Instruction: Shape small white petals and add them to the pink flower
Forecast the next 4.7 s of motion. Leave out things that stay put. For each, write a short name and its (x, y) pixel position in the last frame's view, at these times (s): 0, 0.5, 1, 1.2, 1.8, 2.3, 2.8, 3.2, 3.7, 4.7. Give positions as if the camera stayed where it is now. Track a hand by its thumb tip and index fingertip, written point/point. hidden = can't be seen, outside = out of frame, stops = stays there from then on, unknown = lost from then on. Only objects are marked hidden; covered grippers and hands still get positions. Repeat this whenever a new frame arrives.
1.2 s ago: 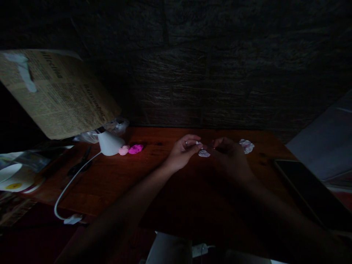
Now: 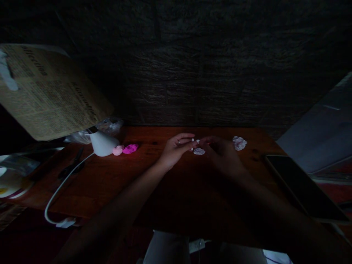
left hand: (198, 144)/(194, 137) (199, 147)/(195, 142) (200, 148)/(195, 143) (199, 146)/(194, 142) (199, 147)/(195, 141) (199, 146)/(194, 142) (201, 150)/(198, 145) (200, 147)/(198, 143) stops
right hand: (200, 142)/(197, 143) (203, 139)/(200, 142) (201, 140)/(199, 140) (203, 139)/(202, 139) (201, 141)/(209, 140) (199, 142)/(198, 141) (202, 142)/(205, 141) (200, 141)/(202, 139) stops

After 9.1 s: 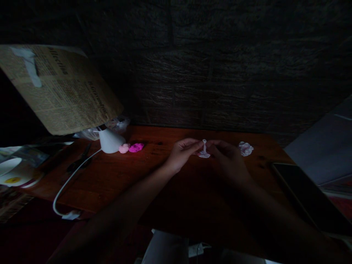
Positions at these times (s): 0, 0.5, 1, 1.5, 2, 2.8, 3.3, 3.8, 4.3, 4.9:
small white petal bud: (205, 143) (204, 144) (203, 144) (200, 142) (197, 140) (193, 142) (194, 143) (196, 143) (198, 145) (201, 148)
left hand: (204, 144)/(203, 145) (203, 146)/(202, 143) (204, 147)/(203, 143) (202, 147)/(199, 142) (201, 144)/(198, 137) (199, 148)/(195, 139) (201, 148)/(196, 144) (202, 148)/(197, 144) (204, 150)/(199, 146) (207, 152)/(201, 148)
right hand: (207, 144)/(205, 145) (205, 146)/(204, 146) (204, 148)/(203, 146) (202, 150)/(199, 147) (308, 202)/(313, 189) (203, 156)/(200, 157) (207, 148)/(204, 147) (206, 148)/(204, 147) (204, 150)/(202, 150) (206, 153)/(204, 152)

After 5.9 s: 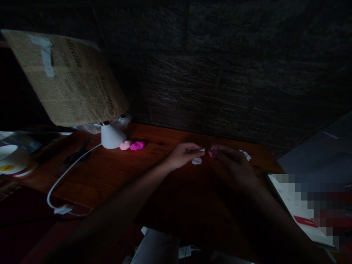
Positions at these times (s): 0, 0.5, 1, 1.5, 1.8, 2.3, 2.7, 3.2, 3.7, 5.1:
small white petal bud: (202, 150) (203, 153) (197, 146) (186, 144) (186, 146) (188, 147) (188, 152) (196, 171) stops
left hand: (205, 154)/(203, 152) (207, 157)/(204, 154) (201, 151)/(197, 147) (191, 146)/(188, 144) (191, 148)/(188, 146) (192, 151)/(190, 148) (194, 156)/(190, 151) (203, 179)/(198, 168) stops
right hand: (213, 151)/(210, 147) (208, 158)/(205, 154) (207, 157)/(205, 155) (205, 160)/(206, 161) (205, 160)/(205, 160) (208, 156)/(206, 154) (208, 158)/(205, 155) (211, 165)/(206, 164) (210, 165)/(206, 164) (208, 171)/(207, 160)

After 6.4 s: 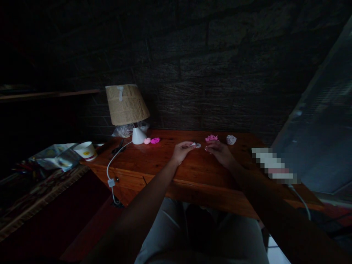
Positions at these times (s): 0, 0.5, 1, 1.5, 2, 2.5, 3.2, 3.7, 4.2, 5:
small white petal bud: (194, 144) (194, 144) (195, 145) (199, 149) stops
left hand: (198, 147)/(194, 144) (198, 147)/(195, 144) (199, 148)/(196, 145) (203, 152)/(201, 150) (202, 151)/(200, 150) (203, 153)/(202, 152) stops
right hand: (205, 148)/(206, 146) (204, 149)/(208, 151) (205, 148)/(208, 148) (204, 151)/(202, 151) stops

